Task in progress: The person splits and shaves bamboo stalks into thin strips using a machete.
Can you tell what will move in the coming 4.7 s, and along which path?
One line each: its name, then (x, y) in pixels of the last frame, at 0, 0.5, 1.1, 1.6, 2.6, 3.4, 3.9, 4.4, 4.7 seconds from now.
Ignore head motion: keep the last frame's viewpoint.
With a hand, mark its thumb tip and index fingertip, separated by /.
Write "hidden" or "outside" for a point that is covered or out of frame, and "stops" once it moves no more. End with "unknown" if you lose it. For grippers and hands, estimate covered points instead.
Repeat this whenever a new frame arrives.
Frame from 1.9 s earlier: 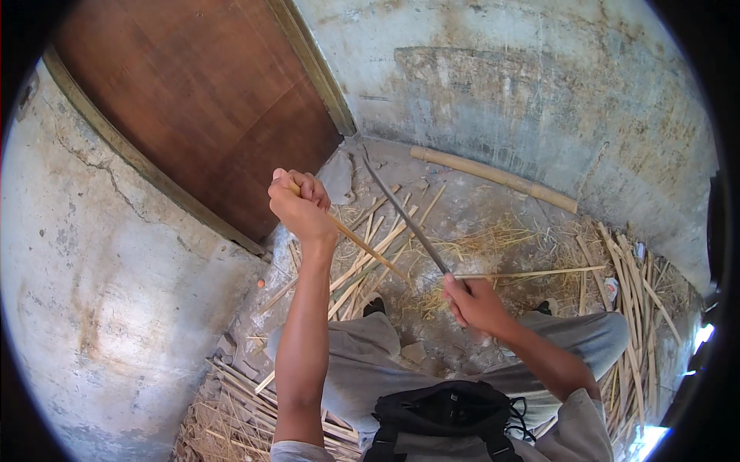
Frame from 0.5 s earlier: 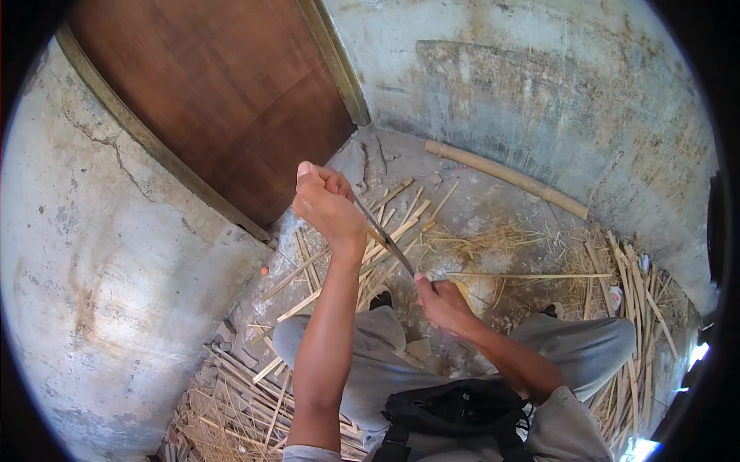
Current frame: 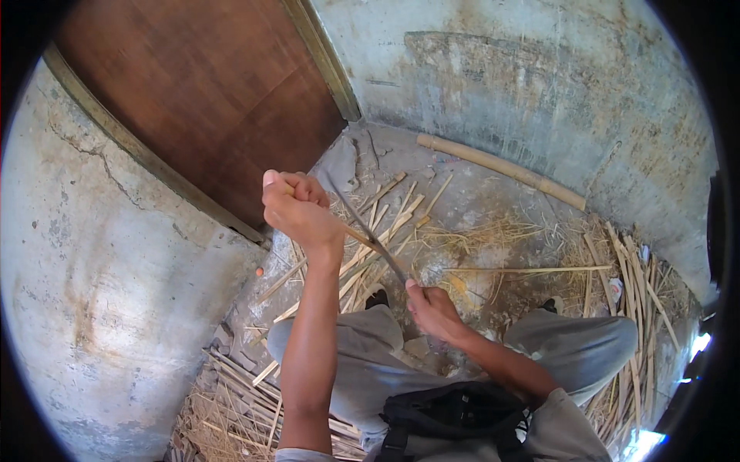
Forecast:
machete: (380, 248) (399, 266) (406, 270) (413, 273) (419, 279) (604, 171) (644, 179) (662, 188) (651, 171)
thin bamboo strip: (351, 232) (337, 224) (340, 221) (351, 225) (318, 233) hidden hidden hidden hidden
left hand: (263, 175)/(297, 199) (247, 176)/(279, 197) (255, 174)/(288, 200) (265, 164)/(297, 193) (213, 188)/(239, 203) (174, 312)/(185, 303) (420, 262)/(416, 244) (475, 284)/(475, 271) (468, 282)/(469, 275)
right hand: (412, 284)/(416, 315) (417, 297)/(421, 322) (421, 304)/(429, 321) (424, 319)/(433, 318) (433, 316)/(443, 318) (595, 235)/(599, 245) (629, 217)/(631, 232) (649, 234)/(648, 249) (638, 227)/(639, 242)

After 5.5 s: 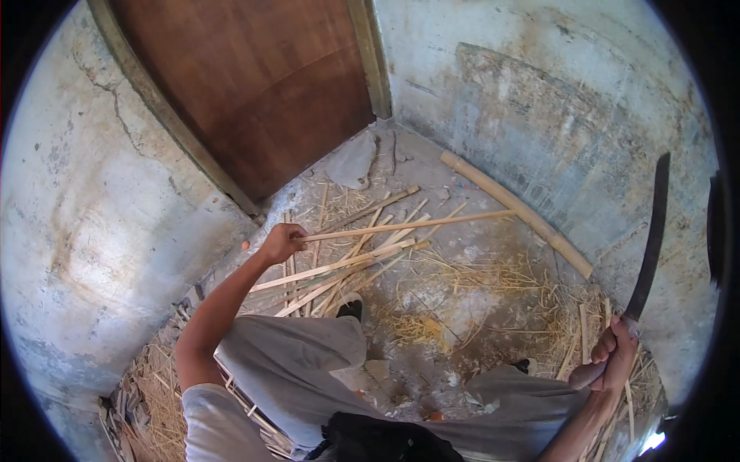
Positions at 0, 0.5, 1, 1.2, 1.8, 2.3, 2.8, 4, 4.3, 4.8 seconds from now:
machete: (651, 256) (632, 254) (623, 256) (614, 250) (617, 250) (631, 230) (664, 277) (636, 169) (579, 126) (542, 132)
thin bamboo strip: (402, 226) (324, 248) (341, 233) stops
wide bamboo slat: (330, 267) (330, 267) (333, 271) (317, 279) (301, 260) (380, 196) (500, 255) (515, 215) (467, 225) (457, 236)
left hand: (306, 247)/(305, 240) (273, 274)/(267, 259) (311, 285)/(310, 274) (306, 282)/(307, 275) (286, 270)/(286, 265) (323, 234)/(314, 221) (422, 274)/(415, 262) (483, 282)/(493, 234) (473, 246)/(480, 231) (456, 262)/(467, 250)
right hand: (618, 317)/(617, 322) (611, 308)/(611, 316) (603, 303)/(603, 312) (596, 301)/(597, 312) (595, 302)/(595, 311) (588, 274)/(585, 284) (602, 252)/(609, 268) (525, 212)/(555, 217) (515, 231)/(531, 248) (557, 288)/(548, 334)

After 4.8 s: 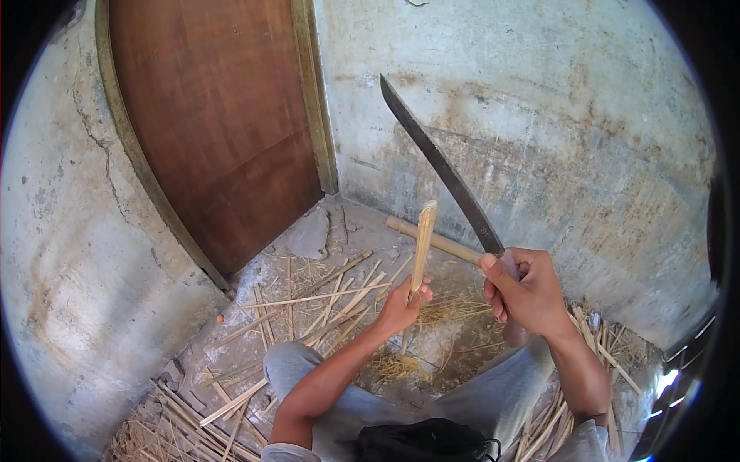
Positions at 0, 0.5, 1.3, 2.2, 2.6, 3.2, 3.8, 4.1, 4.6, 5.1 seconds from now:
machete: (460, 194) (446, 204) (443, 203) (455, 201) (454, 201) (422, 222) (440, 207) (443, 209) (432, 209) (433, 217)
wide bamboo slat: (417, 275) (414, 274) (417, 270) (409, 264) (405, 265) (404, 274) (414, 271) (415, 272) (410, 272) (406, 277)
left hand: (421, 291)/(427, 281) (423, 285)/(424, 280) (432, 277)/(433, 283) (418, 268)/(415, 286) (416, 271)/(413, 287) (413, 278)/(412, 291) (419, 274)/(418, 288) (422, 276)/(420, 288) (419, 276)/(417, 291) (412, 278)/(409, 293)
right hand: (484, 260)/(491, 289) (474, 252)/(473, 278) (465, 249)/(486, 279) (495, 263)/(523, 295) (483, 256)/(510, 278) (451, 272)/(479, 284) (482, 256)/(501, 279) (487, 253)/(505, 290) (478, 257)/(496, 278) (473, 265)/(489, 280)

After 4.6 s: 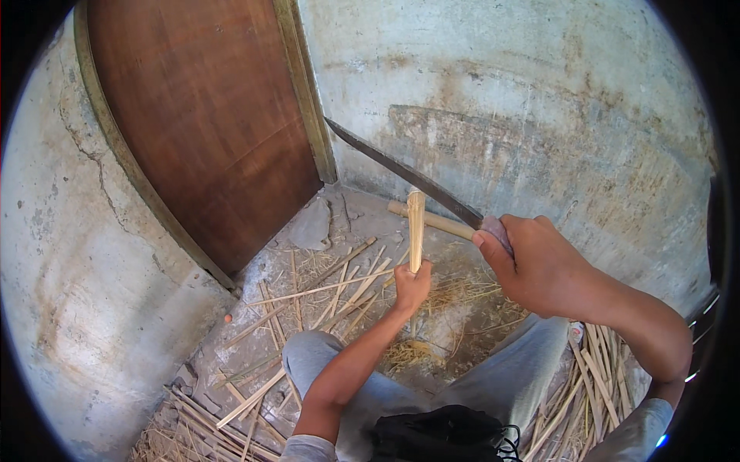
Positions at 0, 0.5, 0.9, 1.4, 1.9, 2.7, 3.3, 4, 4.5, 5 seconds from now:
machete: (432, 189) (435, 197) (430, 205) (425, 205) (421, 200) (433, 183) (453, 199) (453, 155) (464, 186) (464, 208)
wide bamboo slat: (415, 256) (412, 262) (409, 264) (405, 268) (406, 265) (410, 257) (424, 265) (414, 240) (424, 253) (418, 261)
right hand: (484, 236)/(505, 258) (480, 245)/(498, 260) (483, 256)/(500, 271) (477, 257)/(494, 270) (481, 244)/(498, 260) (504, 234)/(524, 262) (513, 244)/(536, 282) (512, 209)/(531, 243) (522, 230)/(540, 261) (512, 254)/(537, 272)

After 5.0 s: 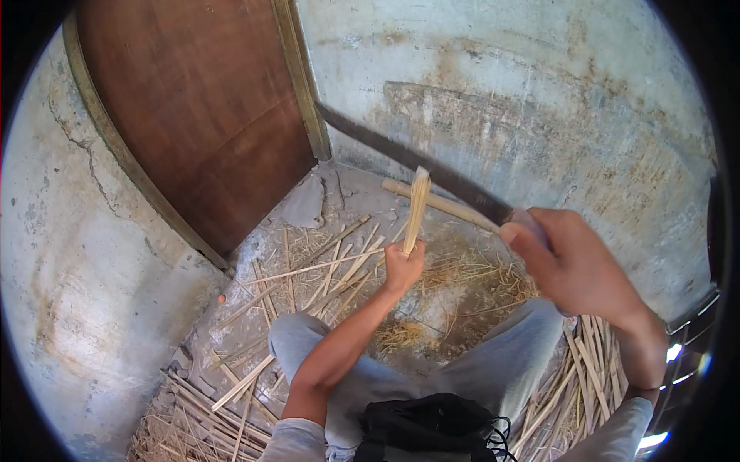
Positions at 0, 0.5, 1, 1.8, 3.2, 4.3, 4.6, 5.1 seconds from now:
machete: (457, 185) (431, 199) (443, 171) (429, 172) (440, 155) (430, 161) (478, 81) (421, 193)
wide bamboo slat: (410, 239) (402, 243) (412, 229) (413, 233) (411, 226) (401, 196) (418, 163) (408, 225)
left hand: (418, 239)/(413, 257) (412, 245)/(409, 261) (421, 234)/(414, 251) (419, 237)/(415, 249) (312, 230)/(295, 219) (290, 224)/(280, 220) (286, 225)/(276, 220) (283, 226)/(274, 222)
right hand: (508, 237)/(534, 258) (463, 271)/(495, 288) (489, 241)/(499, 253) (451, 263)/(481, 271) (477, 186)/(496, 210) (486, 205)/(509, 229) (538, 117)/(556, 154) (462, 232)/(480, 251)

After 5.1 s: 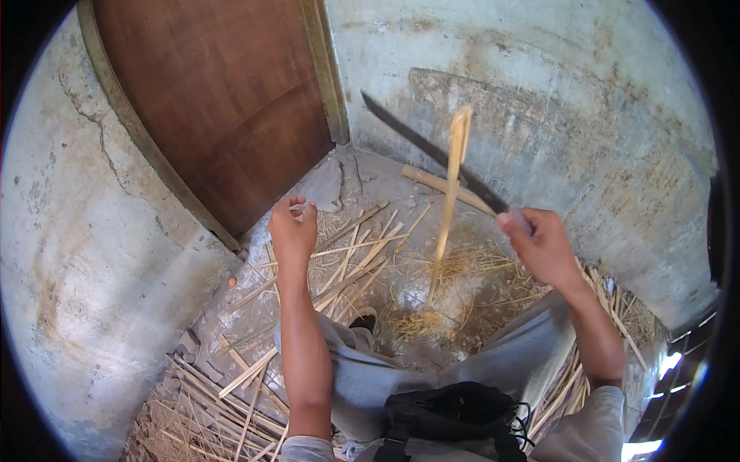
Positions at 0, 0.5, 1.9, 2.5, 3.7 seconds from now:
machete: (462, 176) (523, 86) (441, 208) (505, 138) (417, 237)
wide bamboo slat: (449, 208) (458, 151) (442, 220) (495, 158) (413, 228)
right hand: (503, 217)/(517, 238) (562, 133)/(561, 164) (466, 253)/(481, 269) (516, 213)/(510, 230) (435, 276)/(447, 281)

